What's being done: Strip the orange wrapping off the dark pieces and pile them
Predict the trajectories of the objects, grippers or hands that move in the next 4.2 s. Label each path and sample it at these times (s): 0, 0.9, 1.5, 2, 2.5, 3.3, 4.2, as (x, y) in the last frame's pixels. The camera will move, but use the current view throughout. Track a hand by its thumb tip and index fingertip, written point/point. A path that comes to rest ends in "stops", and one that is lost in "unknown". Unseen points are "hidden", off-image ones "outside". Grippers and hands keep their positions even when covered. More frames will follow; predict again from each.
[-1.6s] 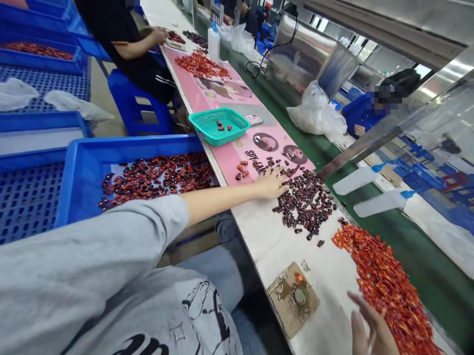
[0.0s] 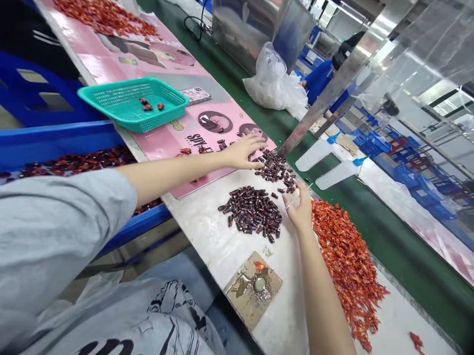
wooden stick with purple tip: (288, 206) hidden hidden hidden hidden hidden outside
bunch of dark pieces: (276, 169) (271, 170) (266, 161) (266, 163) (266, 165) (251, 172) (251, 172)
left hand: (260, 169)/(266, 151) (266, 188)/(283, 161) (276, 190)/(282, 189) (261, 148)/(266, 145) (261, 156)/(268, 148) outside outside
right hand: (279, 194)/(287, 181) (269, 168)/(280, 159) (334, 257)/(347, 242) unknown

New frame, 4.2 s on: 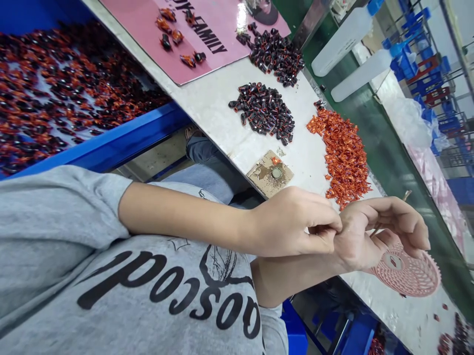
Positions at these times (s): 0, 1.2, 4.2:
wooden stick with purple tip: (388, 217) (384, 202) hidden
left hand: (332, 228)/(331, 239) (325, 226)/(320, 239) unknown
right hand: (386, 227)/(365, 225) (407, 224)/(372, 205) unknown

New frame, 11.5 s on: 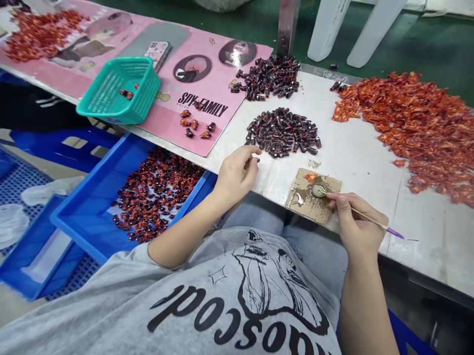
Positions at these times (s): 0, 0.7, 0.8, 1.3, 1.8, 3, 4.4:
wooden stick with purple tip: (368, 218) (371, 217) (369, 217) (373, 220) (383, 267) (403, 265) (396, 282)
small dark piece: hidden (275, 193) (279, 196) (292, 197) (309, 210) (309, 240) (309, 241)
left hand: (254, 161)/(263, 154) (287, 181)/(285, 184) (291, 185)/(289, 187) (299, 196)/(297, 188) (318, 209)/(309, 198) (322, 243)/(312, 222) (327, 248)/(315, 225)
right hand: (337, 194)/(326, 196) (339, 192)/(336, 195) (336, 193)/(334, 196) (344, 199)/(339, 199) (342, 235)/(337, 228) (393, 248)/(362, 241) (361, 250)/(349, 244)

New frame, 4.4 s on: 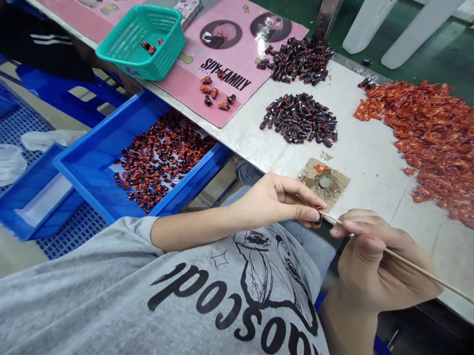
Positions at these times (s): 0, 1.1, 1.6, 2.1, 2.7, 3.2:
wooden stick with purple tip: (400, 259) hidden hidden hidden (328, 185) (358, 216)
small dark piece: (316, 220) hidden hidden (283, 140) (291, 155) (321, 187)
small orange piece: hidden hidden hidden hidden (297, 144) (330, 195)
left hand: (334, 227)/(324, 207) (317, 164)/(321, 151) (304, 183)/(315, 163) unknown

